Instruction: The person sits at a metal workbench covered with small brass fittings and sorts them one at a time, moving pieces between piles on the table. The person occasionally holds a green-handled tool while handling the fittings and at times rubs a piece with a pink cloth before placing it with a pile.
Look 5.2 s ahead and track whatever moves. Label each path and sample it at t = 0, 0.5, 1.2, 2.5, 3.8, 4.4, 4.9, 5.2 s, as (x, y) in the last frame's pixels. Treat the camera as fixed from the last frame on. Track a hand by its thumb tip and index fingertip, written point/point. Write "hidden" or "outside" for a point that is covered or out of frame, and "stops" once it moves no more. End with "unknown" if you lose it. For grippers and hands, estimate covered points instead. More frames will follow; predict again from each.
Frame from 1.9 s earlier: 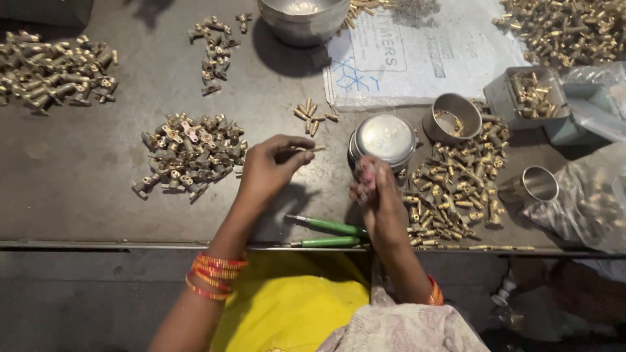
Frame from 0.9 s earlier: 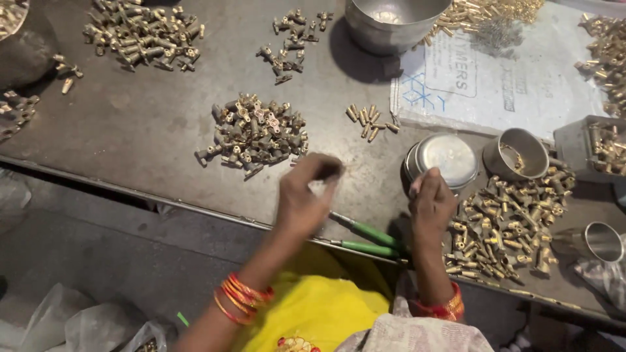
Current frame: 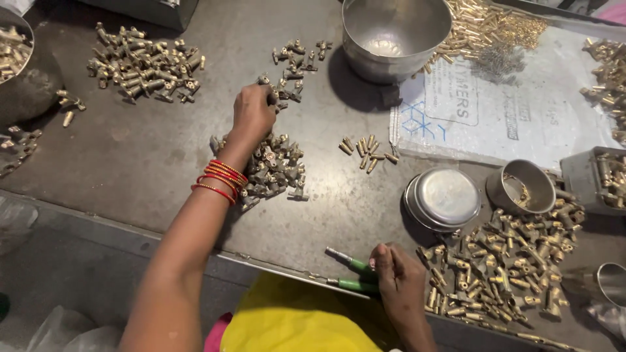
pink cloth: (373, 263) (374, 263) (373, 260) (376, 260) (367, 237) stops
small brass pin: (344, 149) (344, 149) (344, 149) (344, 149) (353, 263) hidden hidden hidden
T-shaped brass fitting: (265, 83) (257, 97) (266, 82) hidden hidden hidden hidden hidden
T-shaped brass fitting: hidden hidden hidden (275, 92) (275, 92) (275, 92) (276, 85) (283, 74)
left hand: (270, 105)/(272, 100) (257, 107)/(255, 99) (262, 89)/(268, 76) (321, 138)/(330, 127) (360, 265)/(362, 254) (260, 94)/(261, 85) (271, 93)/(271, 87) (270, 79)/(280, 66)
right hand: (380, 247)/(375, 263) (381, 243)/(377, 261) (382, 241)/(377, 261) (383, 243)/(377, 261) (397, 224)/(378, 239) (378, 226)/(368, 245) (372, 225)/(365, 245) (372, 224)/(365, 245)

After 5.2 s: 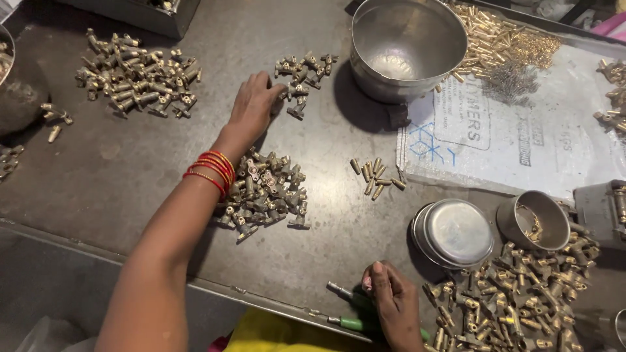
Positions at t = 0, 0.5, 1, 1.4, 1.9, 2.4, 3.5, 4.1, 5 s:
pink cloth: (367, 283) (368, 280) (369, 280) (387, 265) (375, 271) hidden hidden hidden hidden
small brass pin: (355, 166) (355, 166) (355, 166) (363, 189) (371, 286) (363, 294) hidden hidden hidden
T-shaped brass fitting: (283, 96) (271, 114) (273, 139) (273, 139) (273, 139) (273, 139) hidden hidden hidden
T-shaped brass fitting: (296, 110) (296, 110) (296, 110) (296, 110) (296, 110) (296, 110) (303, 99) (306, 86) hidden
left hand: (269, 100)/(280, 87) (271, 117)/(275, 113) (343, 158)/(350, 149) (362, 198)/(359, 186) (372, 299)/(366, 286) (359, 302)/(352, 291) (295, 101)/(290, 99) (303, 101)/(309, 100) (297, 138)/(304, 131)
right hand: (376, 266)/(368, 287) (378, 264)/(369, 284) (380, 266)/(370, 284) (405, 257)/(386, 263) (385, 266)/(375, 272) (387, 270)/(378, 277) (366, 269)/(364, 281) (367, 266)/(364, 280) (370, 271)/(367, 283)

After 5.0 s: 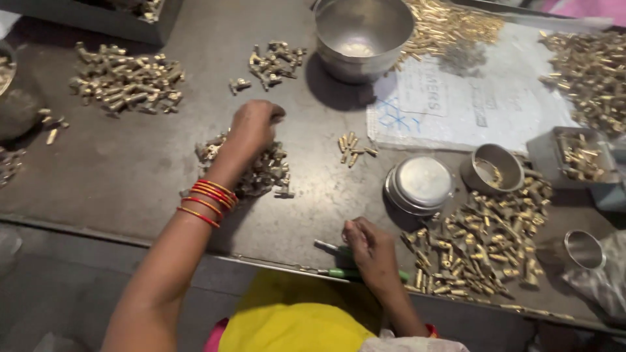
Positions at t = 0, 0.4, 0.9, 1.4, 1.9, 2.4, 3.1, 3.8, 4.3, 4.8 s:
pink cloth: hidden (349, 231) (373, 212) (350, 213) hidden hidden hidden hidden (356, 234) (371, 194)
small brass pin: hidden (343, 146) (346, 185) (346, 233) (306, 197) (225, 92) hidden hidden hidden hidden
small brass pin: hidden hidden hidden hidden hidden hidden hidden hidden (348, 148) (362, 206)
T-shaped brass fitting: (239, 85) (239, 85) (239, 85) (239, 85) (239, 85) (239, 85) (252, 85) hidden hidden hidden
left hand: (275, 121)/(282, 115) (338, 144)/(343, 141) (343, 190)/(336, 178) (339, 237)/(334, 225) (304, 200)/(298, 187) (222, 90)/(218, 89) (250, 89)/(247, 81) (292, 120)/(292, 112) (344, 146)/(343, 142) (349, 210)/(348, 202)
right hand: (350, 225)/(348, 238) (350, 224)/(350, 237) (389, 202)/(374, 200) (363, 196)/(355, 217) (362, 202)/(358, 219) (345, 233)/(347, 244) (346, 234)/(346, 248) (343, 226)/(346, 242) (345, 223)/(347, 237) (387, 192)/(370, 191)

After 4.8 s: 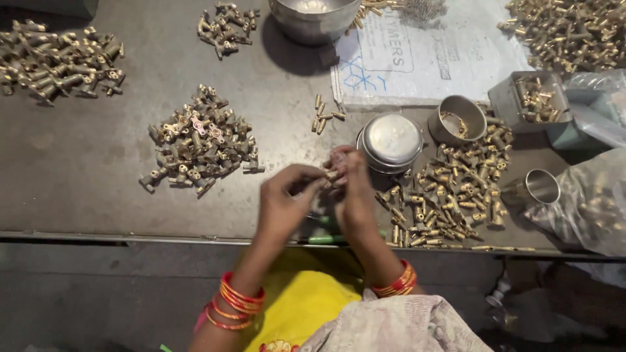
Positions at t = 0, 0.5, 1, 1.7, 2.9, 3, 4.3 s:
pink cloth: (339, 161) (368, 172) hidden hidden hidden hidden (321, 179)
small brass pin: (332, 175) (309, 193) hidden hidden hidden hidden hidden
T-shaped brass fitting: hidden (211, 51) (211, 51) (227, 49) (201, 83) hidden hidden
left hand: (319, 181)/(316, 173) (309, 204)/(299, 198) (238, 133)/(231, 120) (214, 51)/(210, 46) (213, 87)/(207, 81) (233, 85)/(229, 79) (318, 196)/(315, 191)
right hand: (355, 157)/(338, 159) (369, 158)/(357, 175) (338, 183)/(337, 202) (326, 199)/(330, 211) (325, 196)/(328, 211) (322, 197)/(326, 212) (333, 166)/(322, 176)

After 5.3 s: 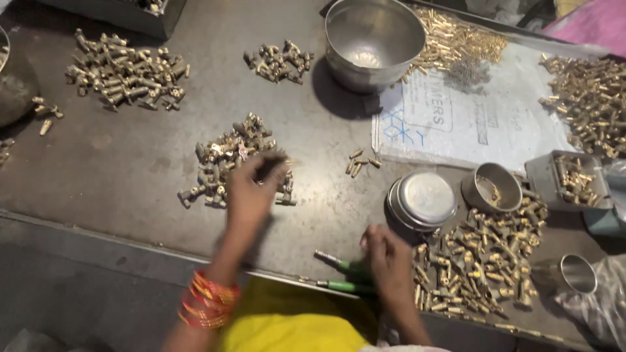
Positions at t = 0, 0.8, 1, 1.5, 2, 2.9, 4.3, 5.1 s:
pink cloth: (364, 241) hidden hidden hidden (346, 258) (366, 239) (371, 232) (344, 259)
small brass pin: (356, 154) (356, 154) (356, 154) (356, 154) (356, 154) (355, 157) (276, 152) hidden
T-shaped brass fitting: hidden (285, 71) (285, 71) (255, 82) hidden hidden hidden hidden
left hand: (287, 167)/(282, 156) (278, 66)/(278, 61) (285, 70)/(286, 60) (257, 81)/(252, 73) (234, 109)/(236, 101) (351, 159)/(354, 151) (276, 160)/(272, 145) (295, 72)/(296, 69)
right hand: (373, 229)/(367, 248) (349, 249)/(349, 265) (349, 248)/(349, 265) (348, 243)/(347, 258) (350, 243)/(350, 259) (371, 230)/(361, 241) (382, 219)/(371, 236) (352, 242)/(348, 258)

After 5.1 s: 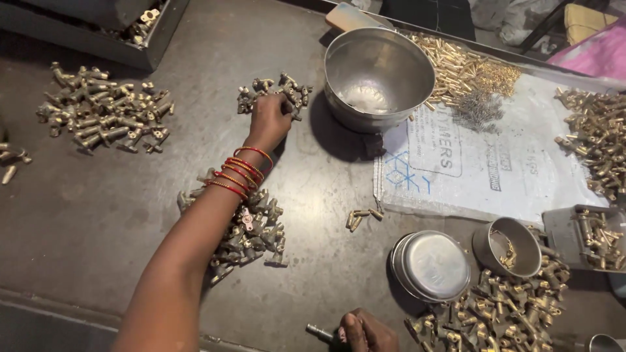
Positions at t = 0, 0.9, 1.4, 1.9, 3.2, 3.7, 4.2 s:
pink cloth: (341, 334) (341, 328) (345, 330) (347, 334) (379, 288) (386, 295) (392, 301)
small brass pin: hidden hidden hidden hidden (325, 284) (343, 315) (343, 327)
T-shaped brass fitting: (295, 112) (302, 113) (236, 152) hidden hidden hidden hidden
left hand: (288, 111)/(290, 108) (296, 114)/(305, 106) (240, 160)/(248, 153) (273, 189)/(278, 180) (329, 293)/(331, 278) (343, 327)/(338, 315) (339, 335)/(328, 328)
right hand: (350, 314)/(346, 332) (350, 309)/(346, 329) (351, 315)/(349, 332) (355, 320)/(351, 333) (392, 287)/(381, 266) (356, 310)/(348, 314) (408, 292)/(382, 305)

